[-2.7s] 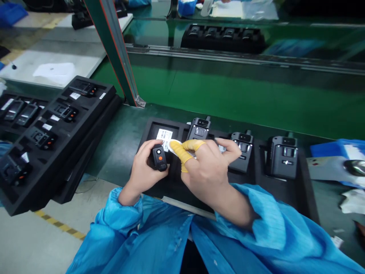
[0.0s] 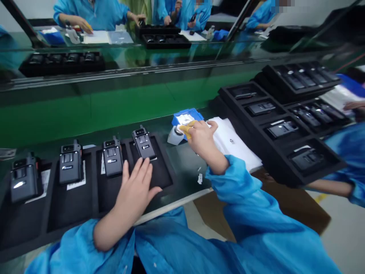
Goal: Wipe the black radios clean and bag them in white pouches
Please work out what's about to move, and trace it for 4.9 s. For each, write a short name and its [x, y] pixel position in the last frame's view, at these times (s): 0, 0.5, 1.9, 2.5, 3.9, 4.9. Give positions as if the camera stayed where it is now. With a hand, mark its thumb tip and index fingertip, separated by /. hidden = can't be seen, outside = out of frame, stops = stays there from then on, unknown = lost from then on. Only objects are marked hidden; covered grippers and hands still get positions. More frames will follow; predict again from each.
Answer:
small white wiping cloth: [180, 128] [152, 128] [144, 130] [151, 127] [156, 135] [149, 145]
left hand: [159, 184]/[156, 166] [168, 185]/[156, 162] [160, 178]/[157, 164] stops
right hand: [189, 131]/[181, 133] [162, 127]/[152, 129] [152, 133]/[151, 140] [158, 129]/[157, 136] [164, 136]/[162, 143] [154, 148]/[156, 157]

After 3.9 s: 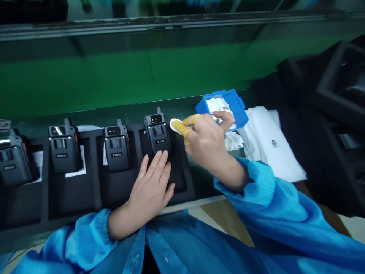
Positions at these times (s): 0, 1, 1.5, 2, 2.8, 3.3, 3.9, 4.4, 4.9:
small white wiping cloth: [174, 124] [163, 138] [175, 134] [178, 140] [212, 117] [127, 125] [123, 132] [109, 129] [124, 123]
left hand: [172, 180]/[171, 164] [171, 180]/[169, 163] [171, 180]/[169, 166] [170, 180]/[170, 170] [125, 185]/[128, 175] [126, 186]/[126, 170] stops
right hand: [186, 129]/[180, 136] [170, 144]/[170, 153] [184, 141]/[178, 145] [188, 146]/[180, 151] [217, 119]/[217, 125] [139, 128]/[132, 130] [130, 134]/[131, 139] [117, 131]/[121, 137] [131, 128]/[132, 133]

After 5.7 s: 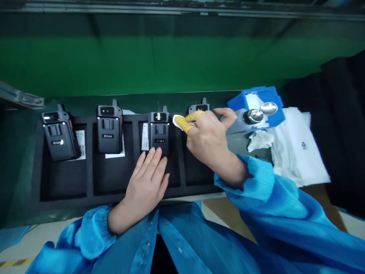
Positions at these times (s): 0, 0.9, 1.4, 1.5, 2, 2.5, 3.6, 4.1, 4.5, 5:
small white wiping cloth: [177, 120] [153, 138] [155, 138] [153, 138] [154, 137] [153, 138] [196, 129] [273, 112] [257, 98] [106, 107]
left hand: [166, 173]/[167, 160] [163, 173]/[166, 160] [163, 174]/[168, 160] [163, 174]/[167, 160] [163, 174]/[168, 160] [163, 173]/[166, 161] [164, 174]/[166, 162] [123, 165]/[112, 144] [122, 165]/[113, 147] [121, 168]/[117, 150]
right hand: [189, 126]/[179, 131] [164, 143]/[164, 149] [169, 143]/[168, 150] [167, 143]/[166, 151] [165, 143]/[162, 149] [166, 143]/[162, 148] [211, 138]/[200, 137] [285, 127]/[269, 122] [254, 108]/[248, 104] [119, 106]/[115, 112]

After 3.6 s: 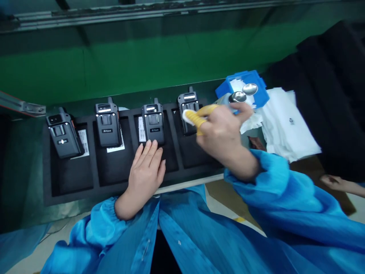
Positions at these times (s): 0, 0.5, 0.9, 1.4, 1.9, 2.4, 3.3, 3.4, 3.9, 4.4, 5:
small white wiping cloth: [187, 116] [255, 92] [237, 80] [104, 106] [113, 110] [111, 111] [117, 106] [120, 106] [101, 92] [101, 110] [119, 111]
left hand: [163, 159]/[164, 149] [125, 154]/[113, 137] [124, 156]/[114, 140] [124, 158]/[118, 142] stops
right hand: [201, 121]/[192, 123] [267, 104]/[253, 102] [236, 90]/[231, 88] [115, 103]/[112, 110] [120, 110]/[121, 117] [118, 111]/[119, 117] [125, 109]/[131, 118] [128, 106]/[133, 115] [98, 92]/[111, 103] [100, 100]/[110, 111] [128, 112]/[130, 120]

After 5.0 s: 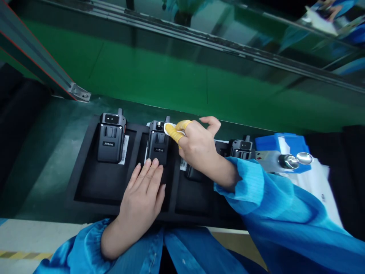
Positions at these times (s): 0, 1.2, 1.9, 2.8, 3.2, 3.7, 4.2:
small white wiping cloth: [168, 128] [154, 147] [177, 145] [174, 118] [177, 131] [169, 126] [172, 123]
left hand: [161, 183]/[163, 166] [160, 183]/[164, 166] [160, 183]/[164, 169] [157, 190]/[162, 176] [164, 186]/[165, 167] [161, 185]/[166, 169] [160, 185]/[164, 170]
right hand: [180, 134]/[174, 140] [164, 154]/[159, 156] [186, 151]/[178, 153] [187, 121]/[173, 119] [188, 130]/[180, 135] [178, 129]/[169, 134] [182, 124]/[170, 126]

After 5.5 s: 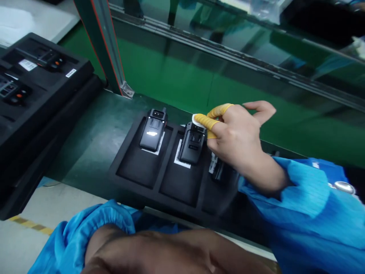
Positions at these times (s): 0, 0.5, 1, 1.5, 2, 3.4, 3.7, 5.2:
small white wiping cloth: [196, 119] [158, 108] [157, 116] [152, 112] [177, 111] [155, 137] [151, 135] [299, 216]
right hand: [209, 123]/[197, 125] [166, 106]/[159, 112] [164, 116]/[162, 124] [160, 109]/[158, 119] [183, 111]/[180, 121] [162, 139]/[162, 146] [157, 138]/[157, 145] [316, 233]/[300, 217]

